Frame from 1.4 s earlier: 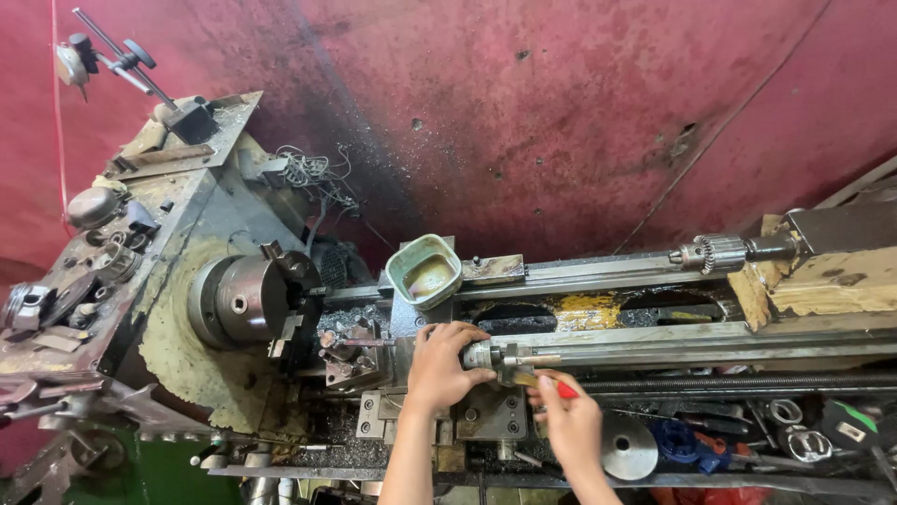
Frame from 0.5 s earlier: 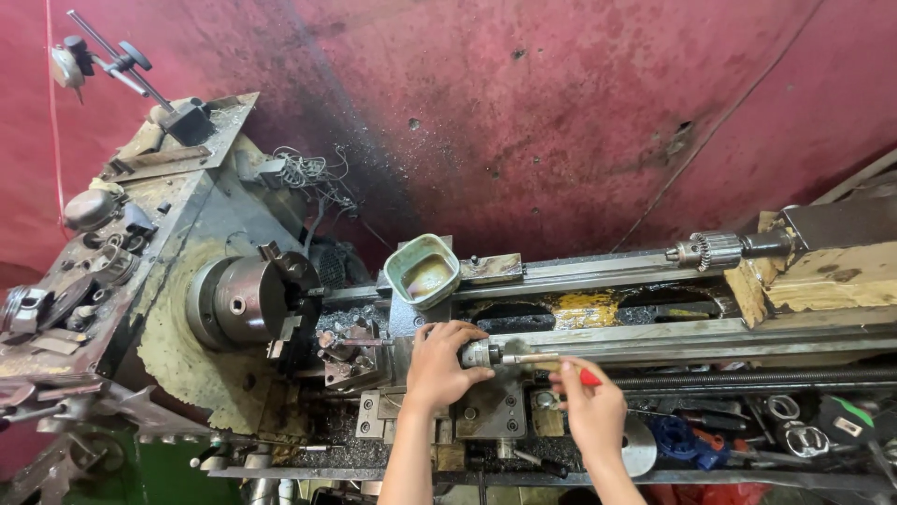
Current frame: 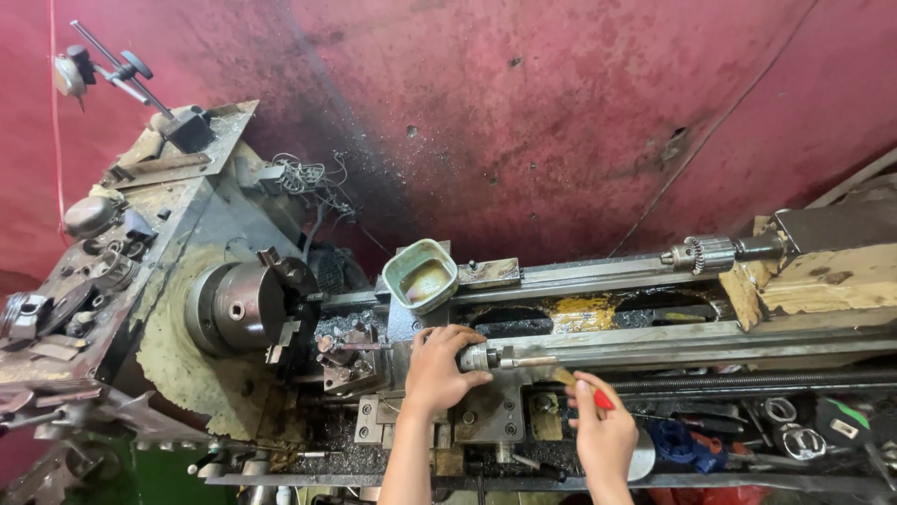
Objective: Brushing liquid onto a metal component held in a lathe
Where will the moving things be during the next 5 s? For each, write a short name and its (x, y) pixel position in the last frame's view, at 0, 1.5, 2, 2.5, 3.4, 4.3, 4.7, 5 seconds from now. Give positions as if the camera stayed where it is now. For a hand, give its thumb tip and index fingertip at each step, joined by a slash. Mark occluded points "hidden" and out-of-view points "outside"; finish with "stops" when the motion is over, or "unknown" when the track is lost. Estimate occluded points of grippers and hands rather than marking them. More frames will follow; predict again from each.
paintbrush with red-tipped wooden handle: (572, 382) (561, 369) (564, 348) (563, 335) (557, 350) stops
right hand: (579, 389)/(575, 375) (568, 377)/(563, 367) (573, 349)/(566, 347) (567, 329)/(563, 329) (562, 345)/(557, 344) (567, 355)/(558, 355) stops

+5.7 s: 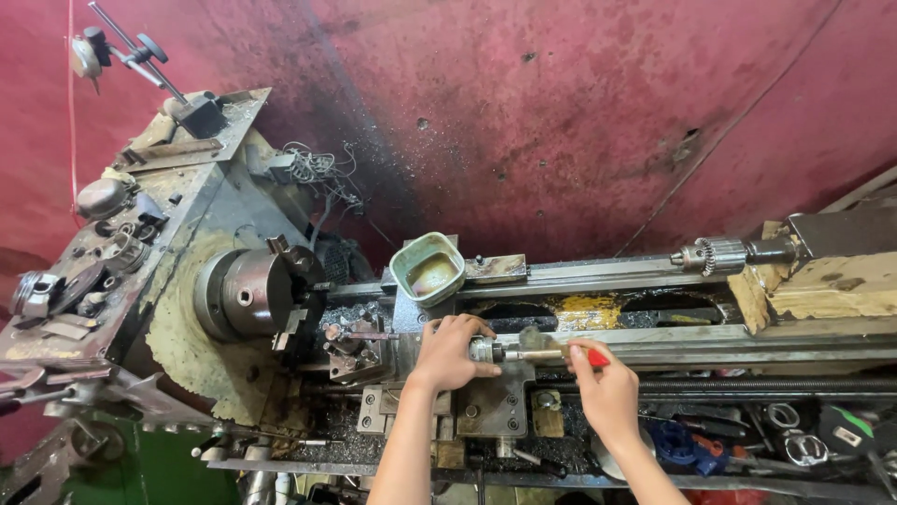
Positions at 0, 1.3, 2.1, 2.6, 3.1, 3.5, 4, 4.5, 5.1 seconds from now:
paintbrush with red-tipped wooden handle: (563, 349) (563, 361) (541, 371) (573, 349) (577, 352) (570, 367) stops
right hand: (575, 352)/(567, 346) (567, 359)/(560, 354) (545, 377)/(536, 366) (588, 354)/(581, 346) (589, 353)/(583, 348) (576, 364)/(569, 360) (572, 361)/(563, 359) (567, 364)/(557, 364) (571, 359)/(562, 357)

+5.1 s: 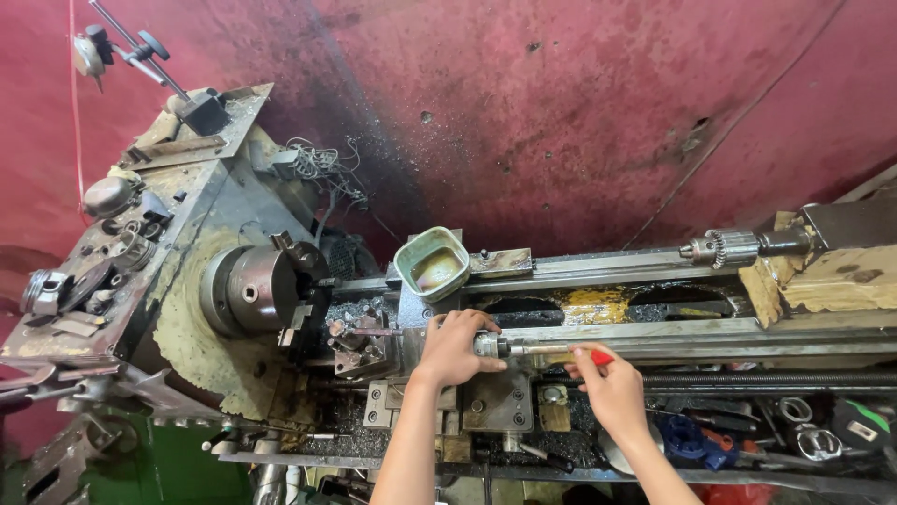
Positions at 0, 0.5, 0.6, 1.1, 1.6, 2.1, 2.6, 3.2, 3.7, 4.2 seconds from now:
paintbrush with red-tipped wooden handle: (570, 358) (582, 349) (579, 354) (581, 350) (575, 370) (576, 381) (569, 353) (578, 387) (567, 357) (579, 374)
right hand: (577, 354)/(567, 352) (593, 353)/(586, 345) (590, 355)/(582, 352) (589, 351)/(582, 346) (581, 373)/(574, 371) (582, 380)/(576, 377) (573, 362)/(568, 351) (584, 385)/(577, 384) (573, 366)/(568, 355) (589, 373)/(582, 368)

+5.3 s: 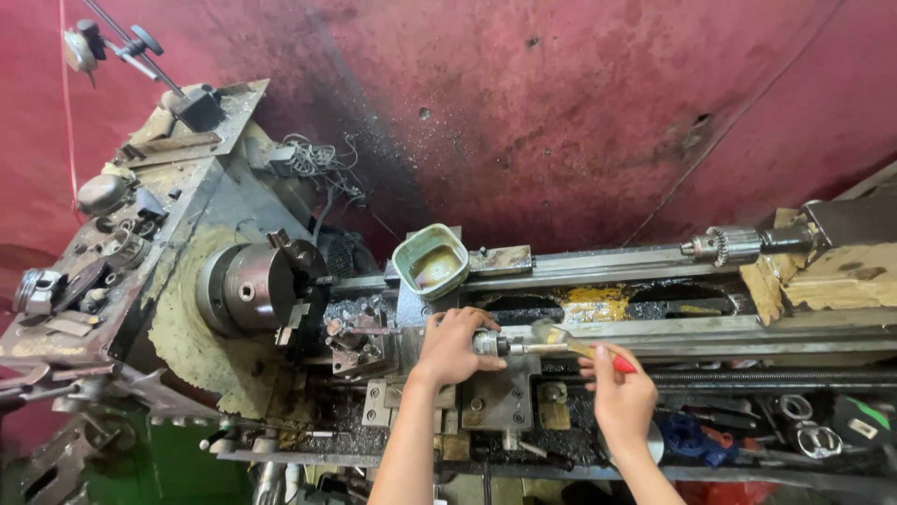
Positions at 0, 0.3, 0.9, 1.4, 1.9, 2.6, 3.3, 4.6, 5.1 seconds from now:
paintbrush with red-tipped wooden handle: (583, 349) (552, 375) (559, 374) (586, 343) (557, 360) (584, 347) (583, 345) (579, 348) (551, 372)
right hand: (597, 353)/(590, 347) (564, 374)/(555, 370) (569, 367)/(558, 368) (604, 341)/(595, 342) (571, 356)/(561, 357) (597, 343)/(589, 344) (601, 345)/(595, 343) (597, 349)/(591, 346) (561, 375)/(553, 368)

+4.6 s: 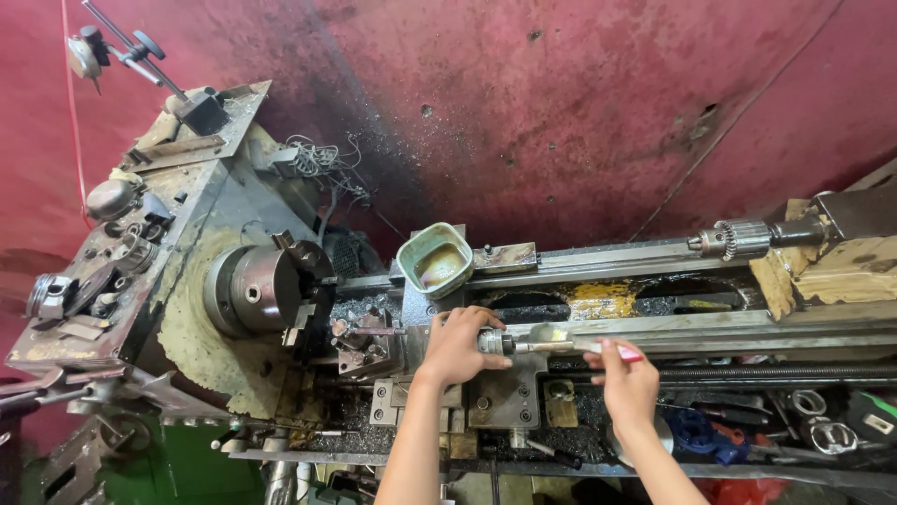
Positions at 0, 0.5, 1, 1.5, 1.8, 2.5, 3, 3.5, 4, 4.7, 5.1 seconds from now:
paintbrush with red-tipped wooden handle: (586, 345) (557, 370) (557, 357) (575, 361) (546, 390) (543, 414) (563, 349) (545, 400) (550, 359) (581, 392) (592, 341)
right hand: (604, 347)/(598, 343) (567, 373)/(560, 366) (566, 359)/(565, 351) (582, 362)/(575, 355) (556, 390)/(549, 385) (556, 408)/(545, 407) (572, 355)/(570, 344) (554, 387)/(545, 394) (552, 363)/(546, 358) (589, 389)/(580, 383) (605, 346)/(598, 338)

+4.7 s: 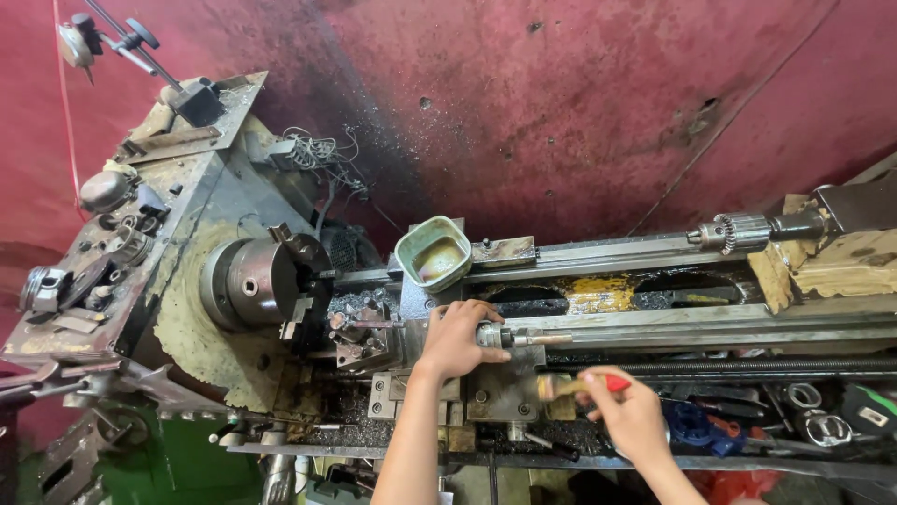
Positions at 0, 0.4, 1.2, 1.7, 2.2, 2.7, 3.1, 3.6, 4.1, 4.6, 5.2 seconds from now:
paintbrush with red-tipped wooden handle: (579, 386) (590, 334) (584, 348) (549, 368) (581, 324) (517, 379) (564, 343) (556, 370) (594, 323) (627, 335) (798, 338)
right hand: (587, 382)/(577, 377) (603, 339)/(596, 331) (591, 347)/(584, 345) (553, 366)/(546, 370) (595, 325)/(590, 322) (522, 379)/(516, 374) (575, 341)/(571, 342) (565, 369)/(558, 363) (606, 323)/(601, 320) (641, 340)/(638, 334) (820, 343)/(819, 337)

